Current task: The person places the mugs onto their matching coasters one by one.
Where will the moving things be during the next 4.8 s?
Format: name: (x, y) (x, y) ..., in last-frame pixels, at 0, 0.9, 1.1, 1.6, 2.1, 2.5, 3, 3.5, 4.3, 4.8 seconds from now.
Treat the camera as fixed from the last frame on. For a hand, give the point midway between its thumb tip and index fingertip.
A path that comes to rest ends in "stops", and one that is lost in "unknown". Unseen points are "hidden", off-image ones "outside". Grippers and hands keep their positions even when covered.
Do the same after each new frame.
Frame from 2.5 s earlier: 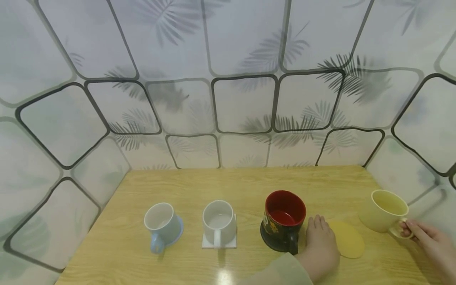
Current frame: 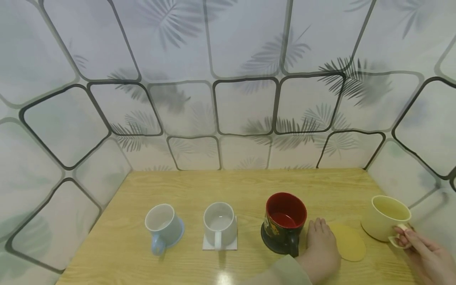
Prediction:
yellow mug: (385, 219) (377, 217) (377, 218) (372, 221) (369, 223) (363, 224) (356, 226) (352, 229) (353, 232) (353, 232)
right hand: (400, 231) (393, 238) (391, 239) (389, 242) (385, 241) (380, 245) (372, 245) (369, 249) (356, 252) (358, 253)

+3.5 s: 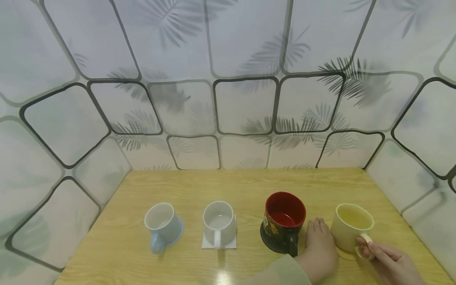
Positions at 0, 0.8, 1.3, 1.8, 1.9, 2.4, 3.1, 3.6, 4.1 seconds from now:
left hand: (331, 236) (331, 238) (331, 239) (330, 237) (330, 238) (334, 244) (333, 254) (333, 262) unknown
right hand: (367, 248) (355, 251) (357, 252) (359, 251) (360, 251) (361, 249) (376, 243) (381, 234) unknown

